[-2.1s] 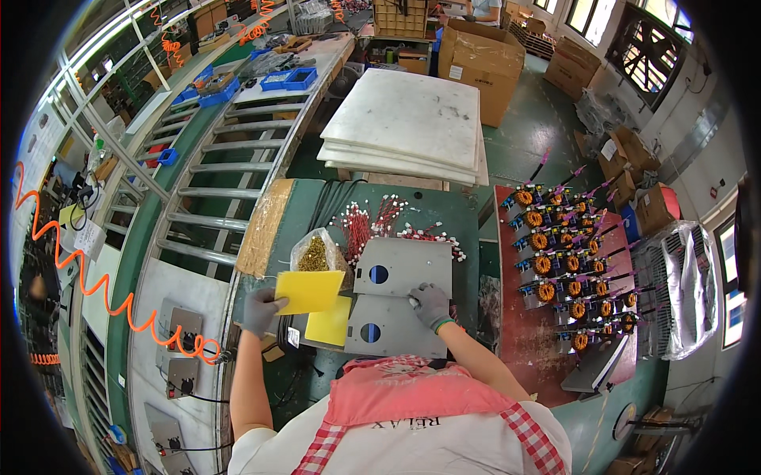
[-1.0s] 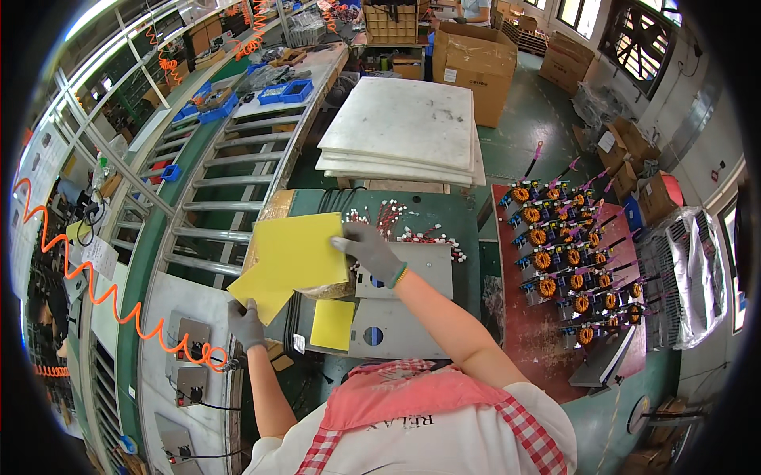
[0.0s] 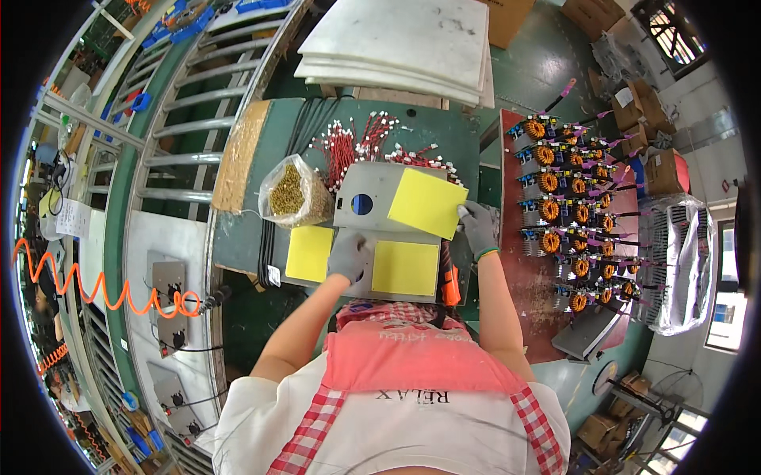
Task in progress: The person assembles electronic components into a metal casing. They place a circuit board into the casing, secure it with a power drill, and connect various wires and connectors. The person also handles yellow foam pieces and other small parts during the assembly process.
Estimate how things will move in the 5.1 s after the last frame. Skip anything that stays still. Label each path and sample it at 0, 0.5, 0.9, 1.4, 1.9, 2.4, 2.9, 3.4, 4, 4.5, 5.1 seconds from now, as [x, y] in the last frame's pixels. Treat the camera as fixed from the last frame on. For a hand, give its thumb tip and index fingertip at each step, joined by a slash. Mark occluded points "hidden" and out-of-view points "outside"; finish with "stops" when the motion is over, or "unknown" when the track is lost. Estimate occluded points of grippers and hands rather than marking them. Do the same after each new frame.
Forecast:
yellow sheet: [427, 203] [408, 202] [408, 201] [407, 201] [400, 203] stops
circuit board with copper coil: [575, 300] [575, 300] [575, 300] [575, 300] [575, 300] [575, 300] [575, 300] [575, 300] [575, 300] [575, 300] [516, 303]
left hand: [373, 242]/[364, 241] [379, 201]/[372, 195] [379, 200]/[372, 194] [378, 200]/[372, 195] [370, 197]/[364, 190] [372, 261]/[369, 256] [369, 261]/[366, 257] [368, 260]/[365, 256] [334, 254]/[338, 253] [351, 246]/[356, 246] [498, 295]/[517, 283]
right hand: [460, 206]/[456, 204] [436, 204]/[439, 201] [438, 202]/[441, 198] [438, 202]/[442, 197] [444, 203]/[446, 198] [440, 265]/[439, 261] [434, 266]/[437, 264] [433, 264]/[436, 260] [550, 303]/[558, 299] [619, 300]/[618, 295] [591, 306]/[571, 305]

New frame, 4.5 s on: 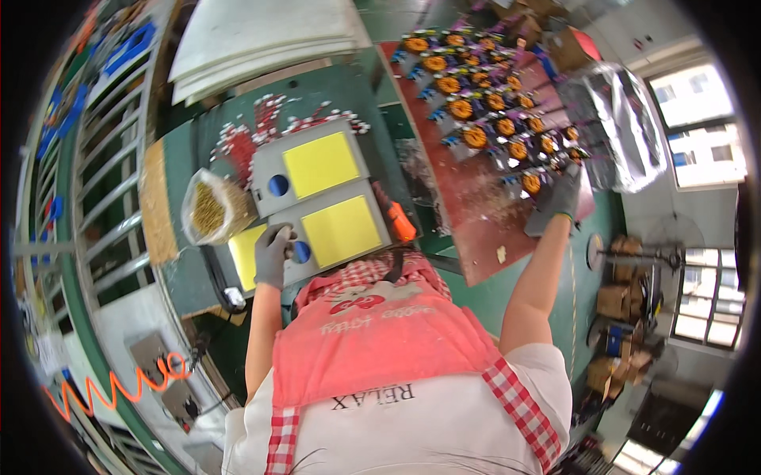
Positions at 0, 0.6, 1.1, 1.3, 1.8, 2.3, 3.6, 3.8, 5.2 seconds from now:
circuit board with copper coil: [530, 183] [468, 205] [380, 182] [367, 180] [328, 162] [315, 168] [316, 167] stops
circuit board with copper coil: [472, 137] [472, 137] [472, 137] [472, 137] [472, 137] [472, 137] [472, 137] [472, 137] [346, 233]
left hand: [286, 228]/[291, 227] [440, 197]/[452, 176] [344, 154]/[357, 152] [297, 150]/[321, 146] [277, 190]/[282, 189] [286, 176]/[280, 185] [291, 164]/[281, 169] [290, 161]/[281, 164] [298, 235]/[304, 231]
right hand: [570, 167]/[568, 163] [539, 162]/[519, 172] [397, 215]/[384, 158] [391, 201]/[383, 156] [355, 173]/[347, 134] [341, 184]/[339, 134] [402, 154]/[408, 136] [505, 131]/[518, 126] [374, 254]/[380, 208]

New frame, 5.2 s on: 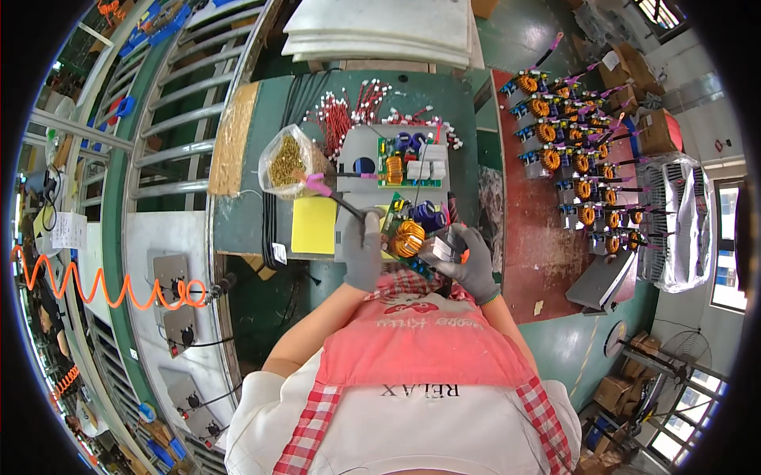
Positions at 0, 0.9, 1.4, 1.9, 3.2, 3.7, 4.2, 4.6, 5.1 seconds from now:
orange electric screwdriver: [463, 232] [463, 232] [463, 232] [463, 232] [490, 212] [503, 187] [609, 250] [556, 259] [518, 233]
left hand: [373, 220]/[379, 219] [382, 221]/[373, 222] [384, 222]/[374, 225] [295, 179]/[296, 166] [288, 152]/[290, 150] [262, 158]/[266, 155] [325, 164]/[334, 155] [386, 194]/[400, 201] [373, 202]/[387, 209]
right hand: [434, 264]/[455, 224] [424, 261]/[443, 217] [426, 256]/[438, 226] [466, 263]/[453, 258] [489, 209]/[523, 191] [479, 183]/[493, 176] [595, 226]/[588, 230] [579, 270]/[596, 217] [532, 243]/[536, 182]

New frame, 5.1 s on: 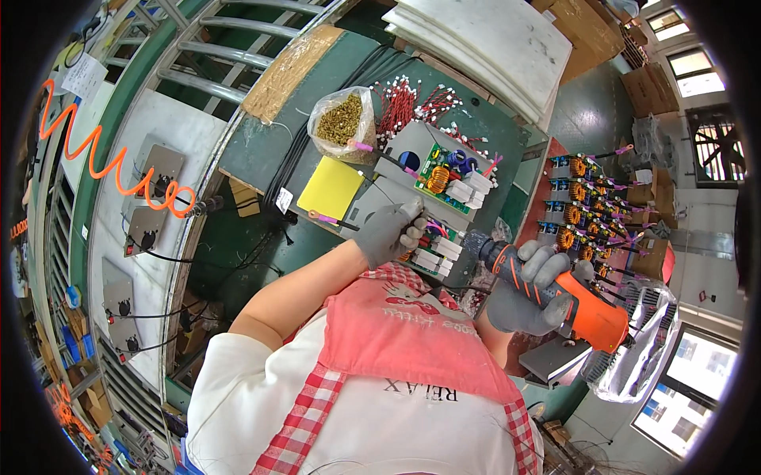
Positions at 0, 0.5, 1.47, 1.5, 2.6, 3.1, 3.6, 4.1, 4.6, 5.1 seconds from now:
orange electric screwdriver: [559, 293] [554, 265] [485, 198] [483, 197] [534, 297] [530, 380] [545, 369] [557, 367] [549, 350] [510, 311]
left hand: [416, 201]/[426, 213] [412, 204]/[425, 213] [404, 226]/[394, 216] [404, 226]/[393, 215] [386, 199]/[396, 199] [427, 251]/[435, 253] [436, 251]/[437, 261] [440, 265]/[444, 270] [440, 284]/[437, 287] [400, 255]/[398, 262]
right hand: [563, 305]/[587, 261] [554, 274]/[572, 237] [461, 187]/[476, 172] [457, 186]/[473, 171] [495, 265]/[523, 260] [510, 359]/[547, 349] [525, 349]/[554, 343] [537, 353]/[564, 344] [528, 334]/[554, 321] [487, 295]/[509, 284]

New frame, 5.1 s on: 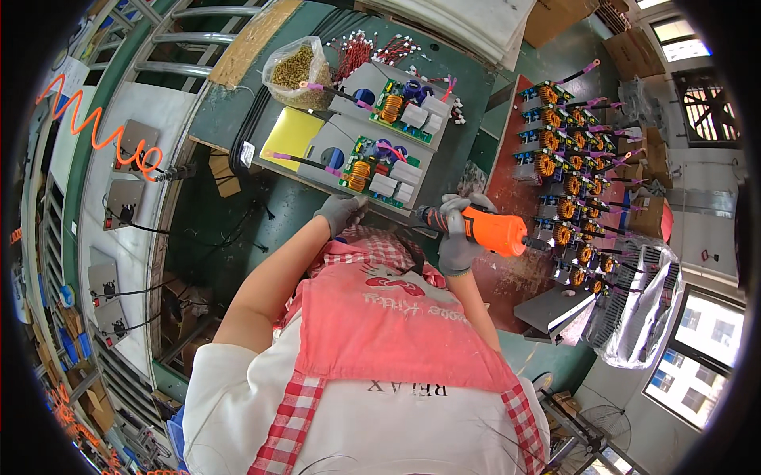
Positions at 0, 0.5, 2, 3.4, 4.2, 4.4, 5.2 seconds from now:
orange electric screwdriver: [482, 227] [468, 209] [447, 247] [397, 197] [392, 168] [400, 203] [465, 220]
left hand: [365, 196]/[364, 205] [365, 188]/[370, 197] [341, 184]/[344, 197] [320, 175]/[324, 185] [327, 184]/[332, 189] [329, 183]/[340, 188] [362, 157]/[368, 170]
right hand: [452, 212]/[476, 196] [428, 205]/[443, 185] [404, 239]/[439, 202] [366, 180]/[391, 161] [356, 161]/[373, 146] [372, 188]/[405, 161] [441, 209]/[486, 185]

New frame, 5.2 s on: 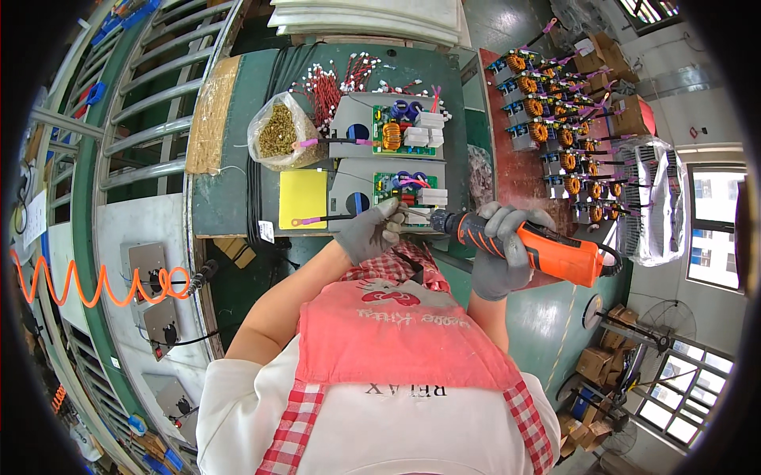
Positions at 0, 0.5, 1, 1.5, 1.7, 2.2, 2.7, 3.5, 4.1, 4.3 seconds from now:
orange electric screwdriver: [529, 245] [543, 209] [539, 199] [517, 181] [510, 181] [494, 171] [544, 174] [521, 158] [494, 99] [475, 69]
left hand: [389, 197]/[399, 207] [399, 182]/[409, 195] [398, 180]/[415, 187] [390, 194]/[401, 196] [370, 200]/[380, 196] [373, 193]/[385, 190] [383, 186]/[392, 187] [368, 164]/[381, 169] [367, 148]/[377, 155] [370, 129]/[383, 139]
right hand: [508, 242]/[535, 210] [519, 202]/[541, 180] [522, 195]/[539, 172] [487, 168]/[507, 152] [481, 167]/[500, 153] [459, 167]/[473, 151] [510, 172]/[537, 135] [494, 168]/[520, 121] [476, 110]/[484, 64] [454, 74]/[461, 41]

